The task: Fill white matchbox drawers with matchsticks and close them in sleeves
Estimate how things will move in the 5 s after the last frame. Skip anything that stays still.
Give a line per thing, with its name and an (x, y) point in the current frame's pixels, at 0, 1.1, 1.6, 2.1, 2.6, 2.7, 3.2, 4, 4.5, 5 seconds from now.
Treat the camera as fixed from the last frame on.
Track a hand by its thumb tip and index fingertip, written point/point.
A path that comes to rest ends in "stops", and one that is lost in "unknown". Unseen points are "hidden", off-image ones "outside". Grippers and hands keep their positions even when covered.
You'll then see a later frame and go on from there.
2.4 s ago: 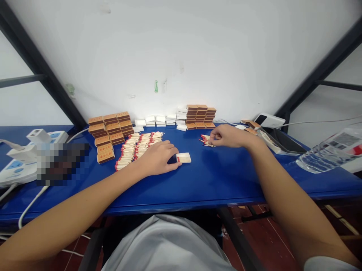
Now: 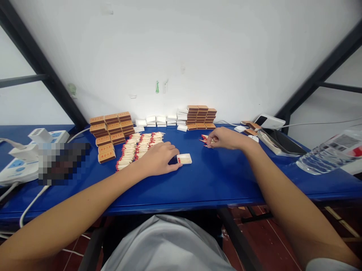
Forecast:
red-tipped matchstick: (208, 146) (184, 158) hidden hidden hidden hidden hidden hidden hidden hidden
red-tipped matchstick: hidden hidden hidden hidden (210, 144) (210, 144) (202, 148) (184, 158) stops
right hand: (206, 148)/(210, 148) (188, 158)/(189, 160) (211, 146)/(213, 145) (213, 147)/(215, 148) (214, 147)/(214, 146) (214, 148)/(214, 146) (203, 150)/(207, 150) (189, 157)/(191, 161) stops

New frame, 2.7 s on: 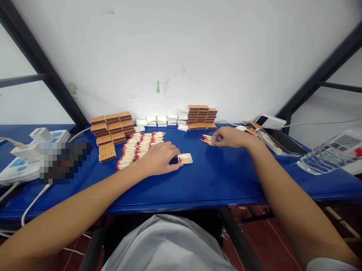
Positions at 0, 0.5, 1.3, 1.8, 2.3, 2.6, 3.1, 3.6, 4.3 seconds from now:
red-tipped matchstick: (211, 144) (203, 148) (185, 158) (184, 158) (185, 159) hidden hidden hidden hidden
red-tipped matchstick: hidden hidden hidden hidden hidden hidden hidden (210, 143) (189, 152)
right hand: (214, 147)/(215, 146) (203, 150)/(207, 150) (190, 157)/(192, 160) (190, 157)/(191, 160) (191, 157)/(193, 159) (211, 138)/(214, 140) (214, 145)/(213, 145) (214, 147)/(214, 146) (192, 155)/(194, 156)

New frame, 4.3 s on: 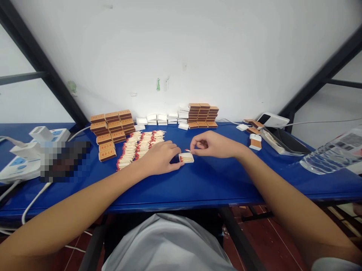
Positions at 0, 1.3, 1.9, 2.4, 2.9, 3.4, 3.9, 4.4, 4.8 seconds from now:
red-tipped matchstick: hidden (211, 143) (209, 143) (203, 145) (185, 158) (185, 157) hidden hidden hidden
right hand: (193, 154)/(195, 155) (210, 141)/(212, 143) (212, 145)/(212, 147) (204, 149)/(209, 149) (188, 157)/(190, 158) (191, 155)/(192, 158) (215, 144)/(214, 144) (211, 142)/(211, 143) (209, 141)/(209, 142)

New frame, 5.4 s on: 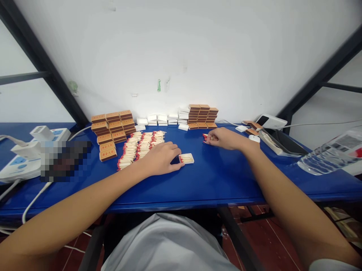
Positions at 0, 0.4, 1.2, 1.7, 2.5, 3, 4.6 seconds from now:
red-tipped matchstick: (208, 142) (185, 154) hidden hidden hidden hidden hidden
red-tipped matchstick: hidden hidden hidden hidden (209, 140) (185, 154) hidden
right hand: (205, 143)/(213, 145) (186, 154)/(189, 155) (215, 142)/(215, 143) (212, 143)/(212, 144) (209, 142)/(211, 144) (188, 156)/(190, 157) unknown

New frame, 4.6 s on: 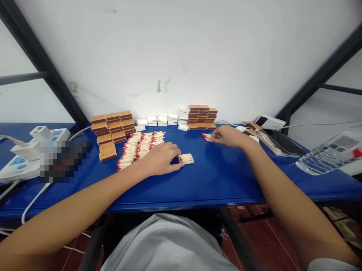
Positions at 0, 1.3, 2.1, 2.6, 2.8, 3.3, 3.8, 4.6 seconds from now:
red-tipped matchstick: hidden (209, 144) (207, 143) (202, 142) (188, 151) (185, 158) hidden hidden

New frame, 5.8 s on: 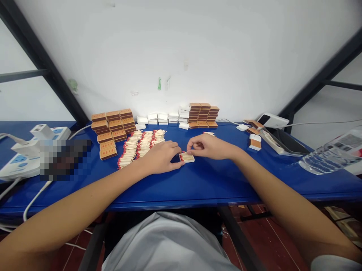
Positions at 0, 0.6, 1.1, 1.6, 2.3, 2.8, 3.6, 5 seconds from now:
red-tipped matchstick: hidden hidden hidden (210, 141) (209, 141) (209, 142) (198, 144) hidden
right hand: (189, 154)/(191, 155) (207, 137)/(208, 139) (212, 140)/(213, 141) (213, 141)/(213, 142) (213, 144)/(215, 144) (213, 145)/(216, 145) (198, 145)/(204, 147) (214, 140)/(214, 140)

